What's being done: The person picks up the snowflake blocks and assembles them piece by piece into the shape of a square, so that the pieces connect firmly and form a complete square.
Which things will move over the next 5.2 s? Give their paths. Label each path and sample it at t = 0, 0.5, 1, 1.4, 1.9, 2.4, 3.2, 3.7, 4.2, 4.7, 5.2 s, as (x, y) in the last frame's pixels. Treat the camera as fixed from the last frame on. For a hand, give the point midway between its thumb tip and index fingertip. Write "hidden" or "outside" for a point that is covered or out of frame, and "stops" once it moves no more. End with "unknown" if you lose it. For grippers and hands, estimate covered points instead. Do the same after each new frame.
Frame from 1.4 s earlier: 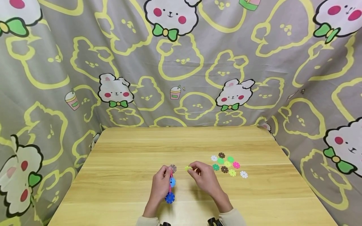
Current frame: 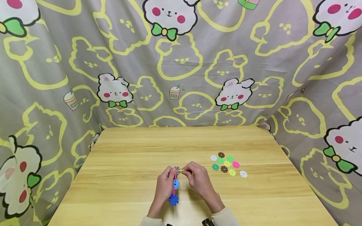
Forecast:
yellow snowflake block: (232, 172) (232, 172) (232, 172) (232, 172) (232, 172) (232, 171) (231, 169) (212, 163) (195, 165) (186, 168) (184, 168)
right hand: (182, 173) (182, 173) (192, 169) (212, 165) (232, 172) (235, 173) (233, 171) (212, 164) (195, 166) (185, 168) (184, 168)

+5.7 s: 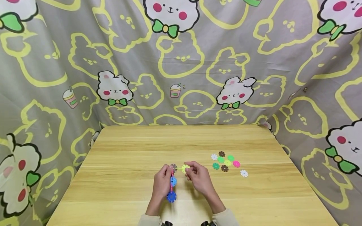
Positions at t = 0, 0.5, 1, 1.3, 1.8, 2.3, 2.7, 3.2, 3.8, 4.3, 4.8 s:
blue, pink and brown snowflake block chain: (173, 181) (173, 183) (173, 181) (174, 182) (171, 187) stops
white snowflake block: (244, 173) (244, 173) (244, 173) (244, 173) (244, 173) (244, 173) (243, 173) (243, 172) (244, 172) (221, 164) (200, 165)
left hand: (172, 171) (173, 171) (173, 168) (176, 163) (181, 168) (179, 169) stops
right hand: (184, 169) (184, 169) (185, 167) (185, 167) (182, 169) (209, 166) (236, 167) (245, 173) (244, 173) (220, 164) (198, 167)

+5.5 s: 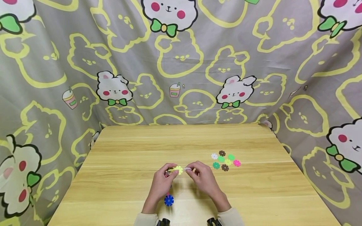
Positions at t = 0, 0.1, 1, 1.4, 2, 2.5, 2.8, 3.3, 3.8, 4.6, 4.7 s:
right hand: (186, 172) (186, 172) (186, 173) (187, 174) (187, 170) (206, 164) (219, 162) (224, 168) stops

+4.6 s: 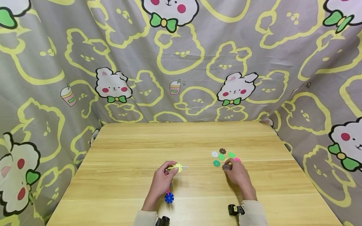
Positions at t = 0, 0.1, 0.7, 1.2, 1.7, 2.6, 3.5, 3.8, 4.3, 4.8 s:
blue, pink and brown snowflake block chain: (170, 186) (170, 186) (170, 187) (171, 187) (171, 187) (172, 187) (187, 193) (190, 194) (189, 196) (185, 192)
yellow snowflake block: (173, 168) (173, 168) (173, 168) (174, 168) (174, 168) (175, 168) (179, 180) (180, 187) (177, 188) (173, 186)
yellow snowflake block: (179, 168) (179, 168) (180, 167) (180, 168) (180, 168) (181, 167) (183, 173) (182, 179) (178, 179) (174, 177)
white snowflake block: (185, 167) (185, 167) (185, 167) (186, 167) (187, 168) (187, 166) (187, 167) (184, 171) (180, 171) (175, 170)
brown snowflake block: (226, 167) (226, 167) (219, 159) (201, 165) (194, 168) (191, 166) (189, 163) (185, 165) (180, 165) (175, 163)
right hand: (226, 169) (226, 169) (219, 161) (201, 164) (193, 167) (191, 166) (190, 162) (186, 164) (189, 163) (214, 160)

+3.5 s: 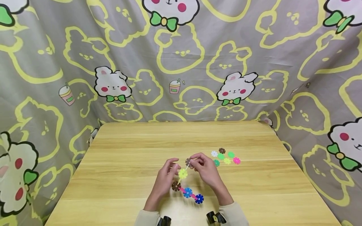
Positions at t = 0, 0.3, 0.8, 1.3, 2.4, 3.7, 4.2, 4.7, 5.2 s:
yellow snowflake block: (179, 180) (180, 187) (177, 187) (172, 185) (172, 185) (174, 187) stops
yellow snowflake block: (183, 173) (182, 178) (178, 179) (174, 177) (173, 177) (175, 178) (176, 179) stops
white snowflake block: (187, 167) (184, 171) (179, 171) (175, 170) (173, 169) (175, 171) (176, 171) stops
brown snowflake block: (189, 163) (185, 165) (181, 165) (175, 163) (174, 163) (176, 165) (177, 165) stops
dark green snowflake block: (217, 163) (217, 163) (217, 163) hidden (217, 164) (187, 164) stops
right hand: (190, 161) (186, 164) (189, 162) (214, 160) (219, 166) (187, 168) (185, 169) stops

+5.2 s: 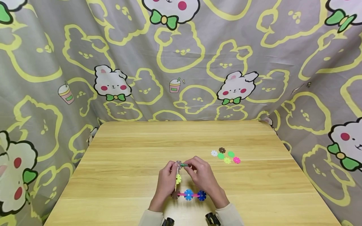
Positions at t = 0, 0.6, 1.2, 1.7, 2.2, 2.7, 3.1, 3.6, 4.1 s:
yellow snowflake block: (228, 160) (228, 160) (228, 160) (228, 160) (227, 160) (228, 161) (219, 161) (200, 162) (189, 165)
right hand: (184, 168) (203, 163) (224, 159) (227, 161) (228, 162) (228, 163) (219, 161) (201, 163) (189, 165)

